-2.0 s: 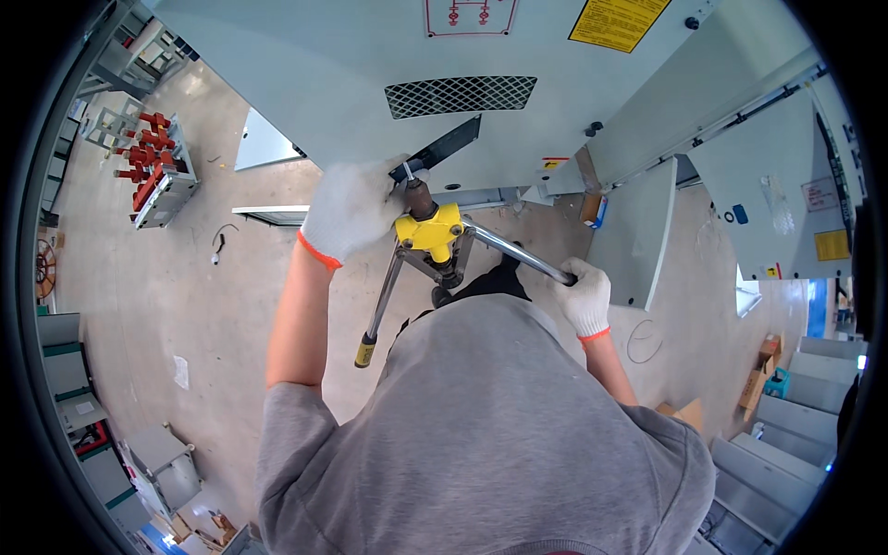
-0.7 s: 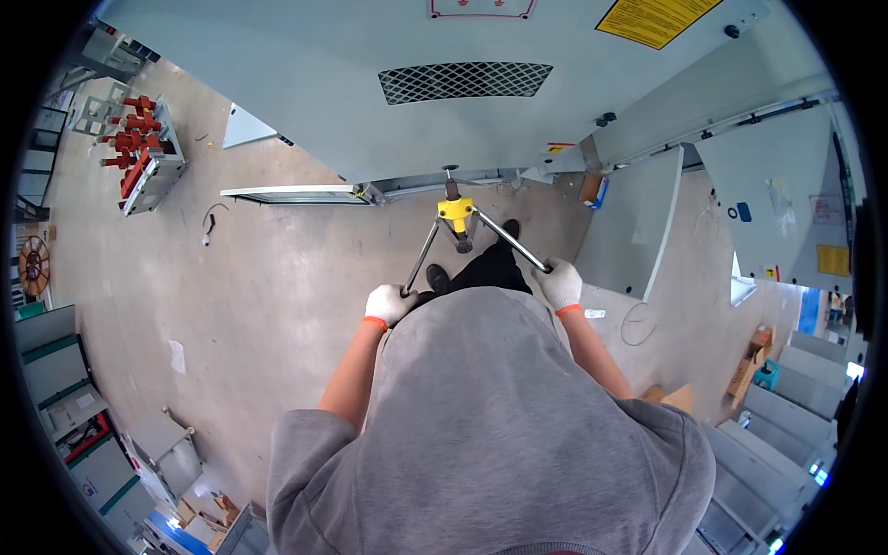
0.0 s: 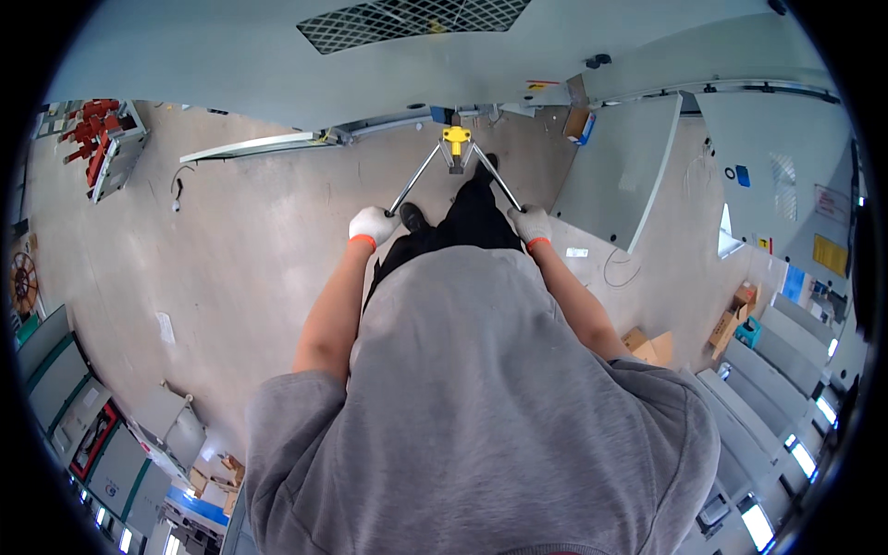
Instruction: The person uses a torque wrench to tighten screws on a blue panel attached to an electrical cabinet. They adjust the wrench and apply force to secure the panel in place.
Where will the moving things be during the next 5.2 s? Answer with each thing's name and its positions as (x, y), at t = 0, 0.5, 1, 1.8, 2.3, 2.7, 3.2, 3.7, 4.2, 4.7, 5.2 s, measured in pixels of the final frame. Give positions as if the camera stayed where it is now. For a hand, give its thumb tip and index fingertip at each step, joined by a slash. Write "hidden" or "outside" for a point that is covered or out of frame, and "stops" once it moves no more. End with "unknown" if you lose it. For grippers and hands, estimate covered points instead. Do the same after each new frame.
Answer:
yellow long-handled rivet gun: (457, 137) (428, 125) (409, 124) (411, 124) (388, 127) (396, 125) (417, 126) (414, 127) (413, 125) (416, 126) (426, 122)
dark blue nameplate: (444, 115) (420, 106) (404, 104) (405, 102) (374, 101) (389, 98) (404, 103) stops
left hand: (397, 218)/(387, 223) (391, 212)/(380, 224) (382, 209)/(374, 220) (381, 208)/(374, 219) (375, 213)/(369, 220) (377, 213)/(372, 220) (377, 207)/(371, 216) (380, 209)/(375, 217) (378, 207)/(374, 217) (378, 209)/(375, 217) (373, 189)/(368, 193)
right hand: (512, 210)/(519, 213) (498, 181)/(508, 183) (480, 169)/(495, 172) (480, 172)/(493, 174) (466, 160)/(477, 162) (469, 161)/(481, 162) (476, 177)/(486, 183) (477, 172)/(486, 177) (476, 173)/(487, 179) (480, 171)/(491, 177) (477, 157)/(484, 158)

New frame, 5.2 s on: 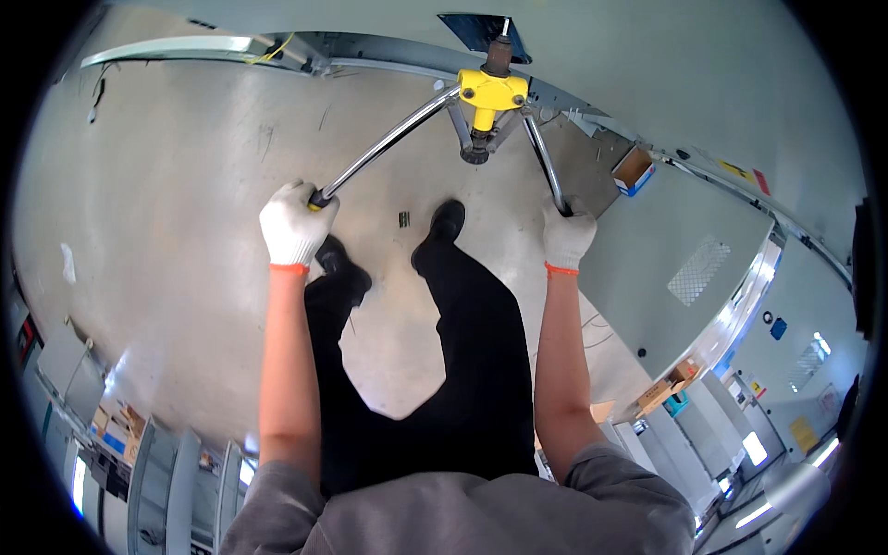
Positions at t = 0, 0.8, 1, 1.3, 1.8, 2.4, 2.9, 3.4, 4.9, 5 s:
yellow long-handled rivet gun: (491, 94) (561, 58) (553, 53) (522, 50) (522, 49) (485, 85) (498, 80) (402, 188) (340, 184) (348, 191)
dark blue nameplate: (480, 35) outside outside outside outside (472, 19) (475, 18) (475, 18) (475, 18) (485, 26)
left hand: (328, 196)/(316, 200) (371, 126)/(359, 127) (377, 133)/(363, 134) (370, 155)/(356, 159) (366, 162)/(348, 168) (290, 198)/(270, 198) (285, 194)/(265, 194) (301, 243)/(280, 249) (396, 329)/(450, 346) (395, 332)/(448, 351)
right hand: (549, 200)/(556, 206) (563, 173)/(570, 197) (566, 179)/(573, 204) (561, 188)/(576, 215) (564, 192)/(570, 217) (636, 234)/(656, 269) (708, 310)/(707, 297) (602, 466)/(589, 435) (469, 47)/(541, 27) (465, 31)/(539, 18)

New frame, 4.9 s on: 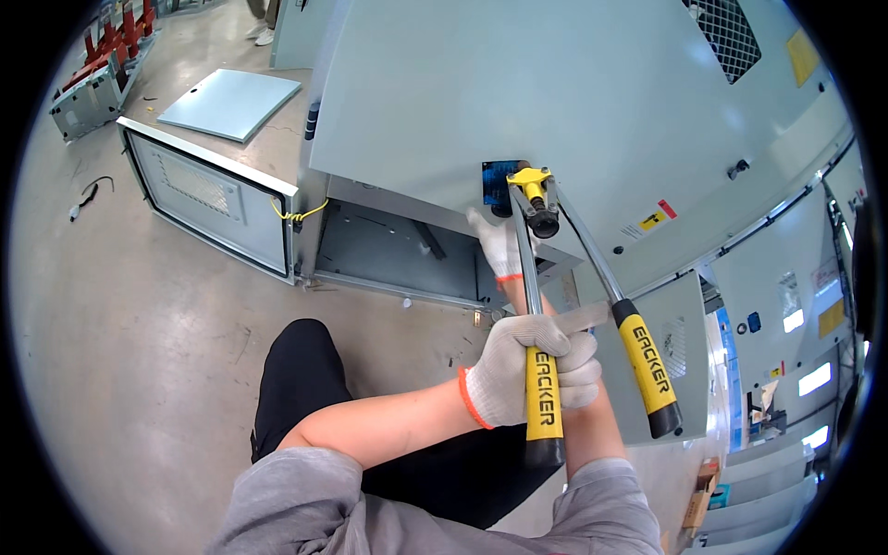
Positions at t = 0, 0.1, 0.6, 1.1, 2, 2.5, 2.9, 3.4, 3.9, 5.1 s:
yellow long-handled rivet gun: (530, 185) (537, 186) (535, 180) (547, 188) (542, 205) (533, 199) (552, 187) (552, 191) (547, 188) (622, 177)
dark blue nameplate: (499, 185) (506, 187) (509, 177) (521, 181) (523, 182) (506, 181) (494, 180) stops
left hand: (564, 342)/(613, 324) (565, 343)/(615, 324) (562, 351)/(610, 329) (559, 347)/(606, 320) (560, 337)/(564, 351) (579, 299)/(571, 346) (490, 339)/(490, 347) (313, 278)/(297, 286) (381, 362)/(366, 369) (476, 393)/(465, 388)
right hand: (486, 214)/(526, 193) (481, 205)/(523, 189) (517, 202)/(542, 183) (526, 201)/(561, 181) (431, 270)/(433, 236) (427, 315)/(431, 295) (678, 454)/(675, 437) (757, 317)/(736, 337) (753, 359)/(728, 373) (573, 393)/(571, 395)

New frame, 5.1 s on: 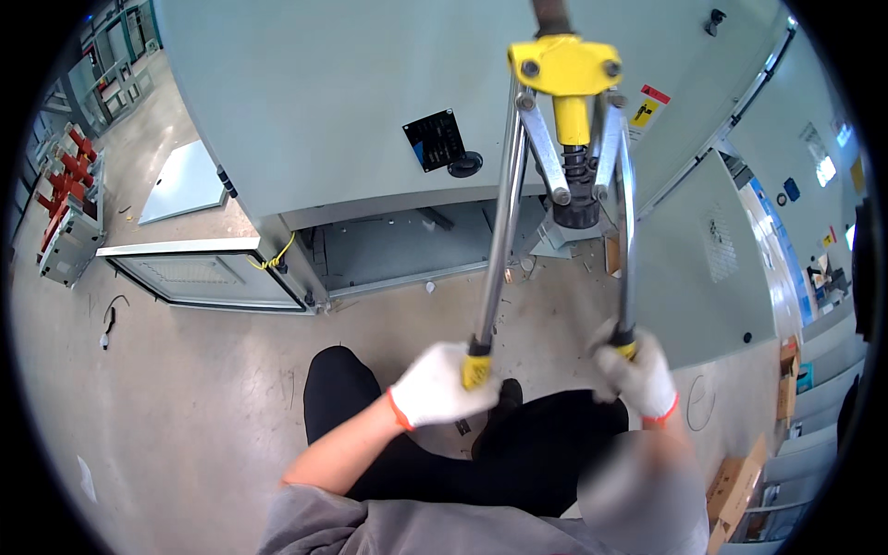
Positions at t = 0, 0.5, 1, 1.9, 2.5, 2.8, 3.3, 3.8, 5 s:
yellow long-handled rivet gun: (565, 72) (519, 269) (482, 358) (487, 360) (484, 357) (480, 355) (477, 352) (475, 352) (489, 368)
small silver rivet: hidden hidden hidden (487, 302) (498, 319) hidden hidden hidden (480, 350)
left hand: (488, 382)/(476, 378) (391, 319)/(384, 313) (414, 368)/(411, 363) (482, 303)/(490, 308) (503, 305)/(497, 320) (500, 295)/(492, 312) (503, 293)/(506, 291) (497, 292)/(501, 290) (432, 373)/(422, 370)
right hand: (598, 352)/(598, 352) (582, 320)/(589, 320) (562, 384)/(568, 387) (569, 388)/(576, 394) (569, 387)/(575, 392) (568, 384)/(575, 390) (566, 382)/(571, 386) (565, 382)/(572, 387) (584, 385)/(591, 390)

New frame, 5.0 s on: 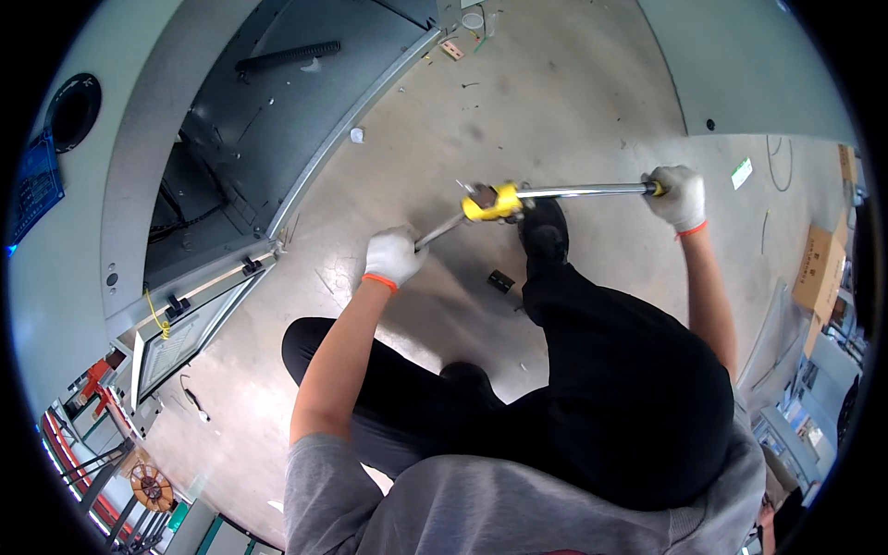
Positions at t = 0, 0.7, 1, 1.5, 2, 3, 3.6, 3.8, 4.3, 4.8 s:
yellow long-handled rivet gun: (491, 204) (498, 123) (469, 107) (433, 160) (451, 150) (460, 155) (438, 104) (370, 61) (225, 21) (197, 15)
small silver rivet: (463, 186) (471, 50) (441, 28) (400, 101) (431, 87) (448, 85) outside outside outside hidden
left hand: (424, 244)/(413, 246) (434, 253)/(424, 266) (398, 256)/(384, 269) (71, 244)/(84, 201) (39, 199)/(70, 137) unknown
right hand: (645, 179)/(658, 186) (620, 190)/(630, 193) (601, 181)/(616, 189) (567, 191)/(581, 191) (567, 208)/(587, 215) (573, 204)/(592, 210) (572, 188)/(599, 199) (573, 164)/(606, 175) (562, 85)/(617, 105) (575, 65)/(631, 88)

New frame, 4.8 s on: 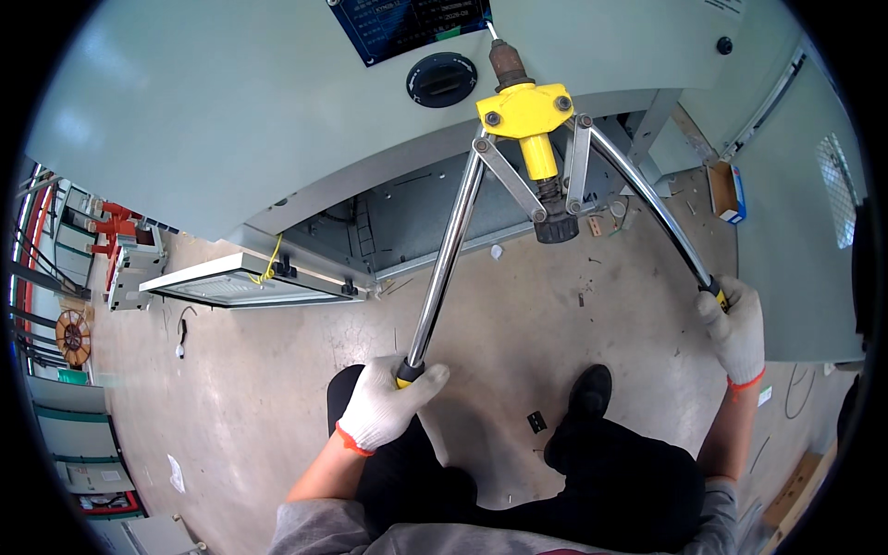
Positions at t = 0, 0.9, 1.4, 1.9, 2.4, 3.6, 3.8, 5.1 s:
yellow long-handled rivet gun: (526, 112) (563, 69) (534, 83) (536, 70) (521, 76) (531, 7) outside (518, 17)
left hand: (445, 368)/(423, 396) (625, 377)/(619, 393) (568, 409)/(560, 423) (426, 358)/(402, 377) (419, 325)/(407, 342) (458, 430)/(445, 437) (498, 482)/(464, 483) (445, 383)/(443, 390)
right hand: (691, 294)/(709, 312) (809, 120)/(815, 96) (826, 172)/(838, 141) unknown

